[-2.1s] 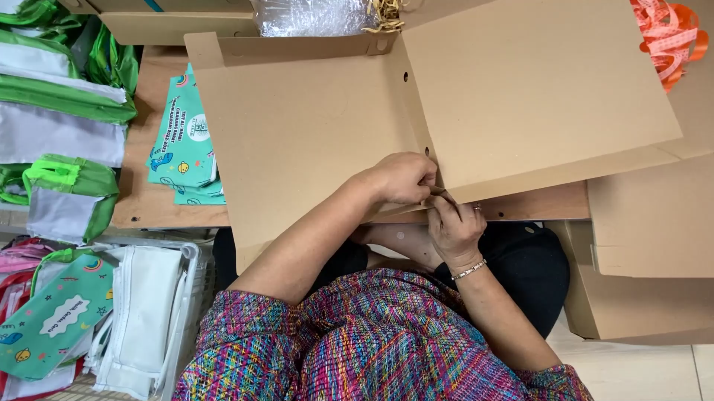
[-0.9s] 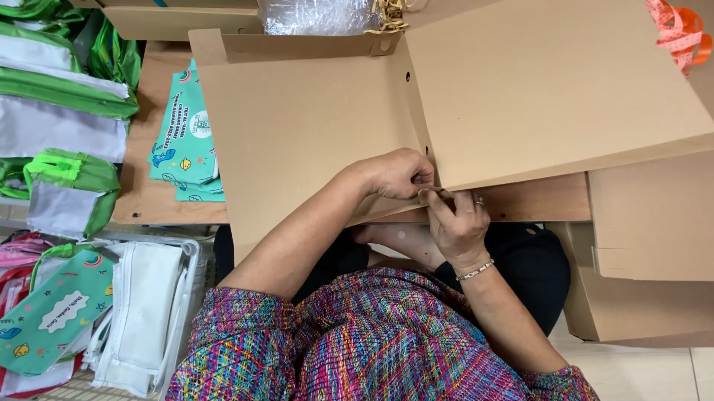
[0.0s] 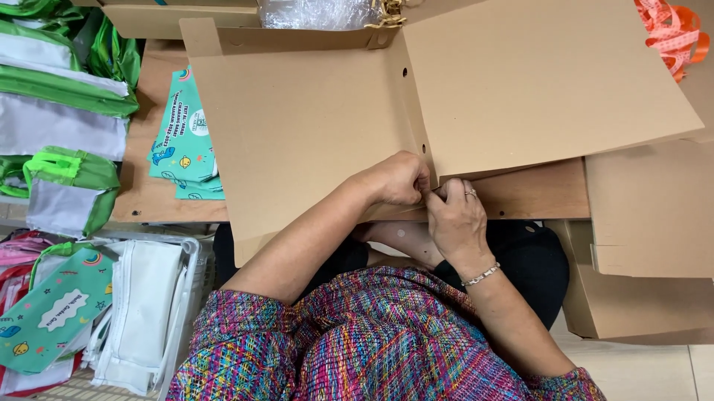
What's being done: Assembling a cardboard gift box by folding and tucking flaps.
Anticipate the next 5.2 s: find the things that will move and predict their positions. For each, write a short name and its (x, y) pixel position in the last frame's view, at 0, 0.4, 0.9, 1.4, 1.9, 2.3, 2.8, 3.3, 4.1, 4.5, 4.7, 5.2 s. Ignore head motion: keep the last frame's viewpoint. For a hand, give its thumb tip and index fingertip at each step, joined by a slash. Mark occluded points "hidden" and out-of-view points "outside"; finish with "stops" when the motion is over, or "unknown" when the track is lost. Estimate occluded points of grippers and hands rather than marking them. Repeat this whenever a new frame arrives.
brown cardboard gift box: (415, 111) (415, 112) (416, 114) (418, 113) (417, 118) (417, 118) (411, 114) (424, 121) (483, 79) (492, 90) (499, 97) (484, 85)
left hand: (415, 196)/(423, 197) (416, 197)/(419, 199) (421, 195)/(425, 196) (426, 204)/(427, 199) (424, 204)/(426, 205) (377, 175)/(372, 152) (228, 88)/(181, 59) (217, 73)/(202, 52) (292, 164)/(318, 113) (355, 169)/(358, 173) (382, 128)/(368, 123) (376, 141)/(388, 102)
right hand: (431, 195)/(428, 195) (439, 192)/(434, 191) (439, 202)/(436, 201) (465, 227)/(477, 194) (481, 207)/(464, 193) (543, 216)/(542, 191) (526, 201)/(507, 202) (507, 191)/(525, 181) (634, 63)/(666, 27) (616, 64)/(642, 26) (630, 78)/(653, 54) (617, 45)/(632, 20)

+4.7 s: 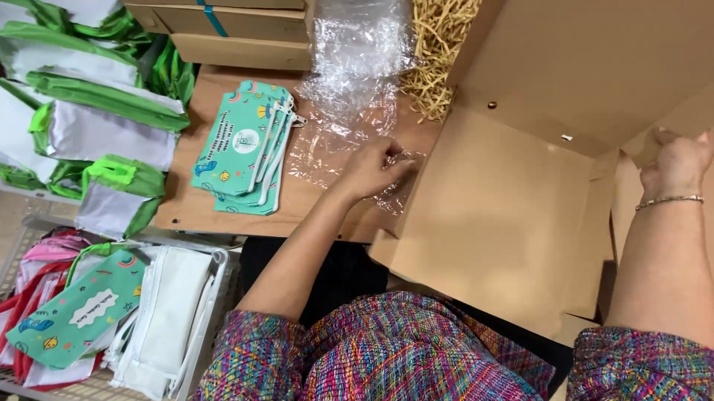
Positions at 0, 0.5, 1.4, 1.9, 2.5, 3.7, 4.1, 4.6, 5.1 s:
brown cardboard gift box: (524, 139) (512, 129) (476, 138) (477, 139) (481, 143) (481, 133) (482, 130) (486, 125) (485, 126)
left hand: (414, 163)/(400, 157) (406, 175)/(420, 139) (392, 185)/(382, 155) (392, 167)/(377, 157) (390, 197)/(388, 155) (406, 215)/(405, 202) (428, 198)/(426, 190) (440, 193)/(436, 195) (434, 188)/(426, 191)
right hand: (656, 132)/(679, 111) (643, 100)/(658, 79) (564, 183)/(577, 173) (566, 207)/(572, 193) (373, 267)/(377, 247) (443, 221)/(449, 235) (484, 197)/(484, 214) (505, 184)/(509, 211) (473, 223)/(468, 221)

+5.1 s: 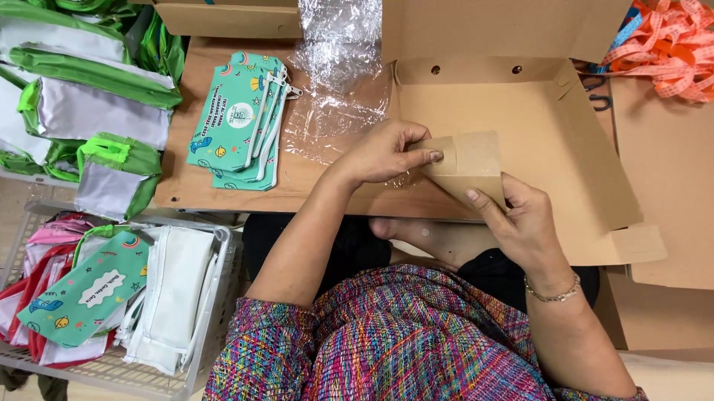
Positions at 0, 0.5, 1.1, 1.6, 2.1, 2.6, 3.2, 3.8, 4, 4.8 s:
brown cardboard gift box: (485, 89) (483, 91) (481, 90) (482, 90) (481, 91) (471, 92) (476, 91) (477, 96) (479, 97) (473, 89)
left hand: (433, 158)/(425, 162) (428, 157)/(424, 165) (441, 172)/(433, 175) (448, 192)/(450, 148) (403, 181)/(407, 176) (378, 139)/(382, 126) (405, 65)/(385, 54) (387, 53)/(348, 52) (389, 45)/(381, 50) (392, 80)/(330, 51)
right hand: (474, 194)/(469, 191) (478, 185)/(472, 181) (484, 179)/(483, 185) (470, 182)/(472, 203) (477, 224)/(471, 210) (477, 241)/(457, 212) (484, 252)/(466, 222) (519, 262)/(491, 235) (518, 258)/(497, 235) (567, 233)/(543, 200)

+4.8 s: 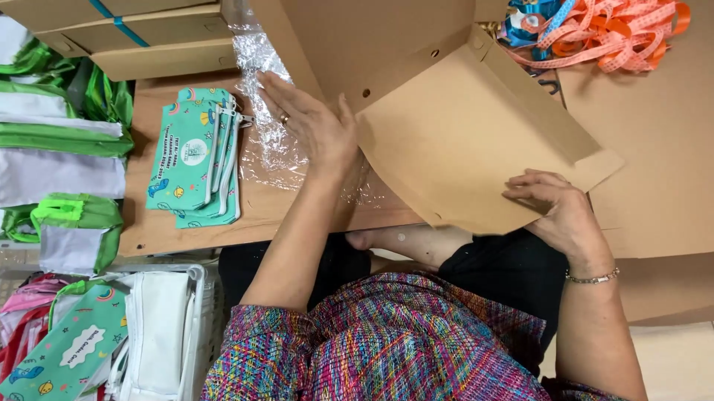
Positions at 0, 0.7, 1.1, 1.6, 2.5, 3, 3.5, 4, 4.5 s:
left hand: (341, 95)/(270, 79) (455, 158)/(416, 165) (449, 161)/(434, 170) (435, 160)/(428, 168) (427, 178)/(423, 185) (438, 189)/(444, 159) (422, 172)/(408, 179) (431, 191)/(434, 184) (427, 193)/(429, 184)
right hand: (535, 220)/(507, 192) (502, 194)/(523, 158) (504, 160)/(508, 156) (501, 158)/(502, 160) (481, 165)/(479, 169) (474, 193)/(474, 196) (464, 207)/(483, 224) (463, 196)/(466, 205) (470, 184)/(470, 196)

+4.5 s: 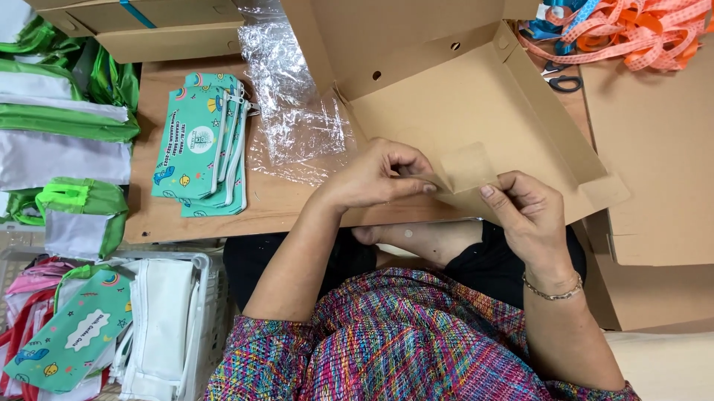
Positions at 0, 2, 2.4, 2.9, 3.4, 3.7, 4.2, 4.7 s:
brown cardboard gift box: (430, 82) (478, 80) (479, 80) (486, 90) (505, 86) (509, 88) (518, 73) (506, 82)
left hand: (438, 193)/(441, 184) (411, 177)/(419, 188) (435, 198)/(427, 196) (308, 105)/(282, 86) (317, 115)/(293, 110) (319, 111)/(310, 110) (362, 171)/(368, 169) (358, 188)/(355, 142)
right hand: (483, 185)/(482, 197) (683, 236)/outside (543, 160)/(638, 127) (520, 161)/(579, 134) (537, 154)/(599, 115) (560, 149)/(614, 128) (621, 87)/(685, 45) (523, 169)/(595, 122)

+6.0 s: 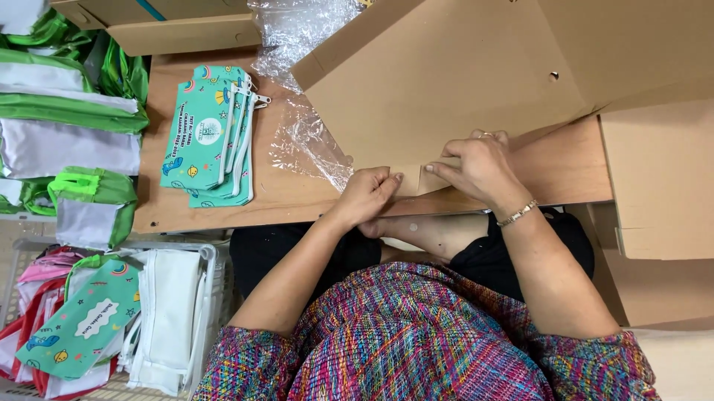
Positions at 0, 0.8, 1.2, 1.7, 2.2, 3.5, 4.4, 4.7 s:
left hand: (396, 178)/(390, 191) (410, 181)/(409, 178) (406, 184)/(411, 180) (420, 190)/(423, 176) (419, 179)/(426, 173) (412, 209)/(416, 198) (425, 195)/(434, 183) (402, 197)/(413, 182)
right hand: (431, 169)/(443, 163) (427, 183)/(433, 177) (430, 184)/(438, 158) (432, 182)/(435, 167) (409, 221)/(407, 217) (442, 185)/(438, 177) stops

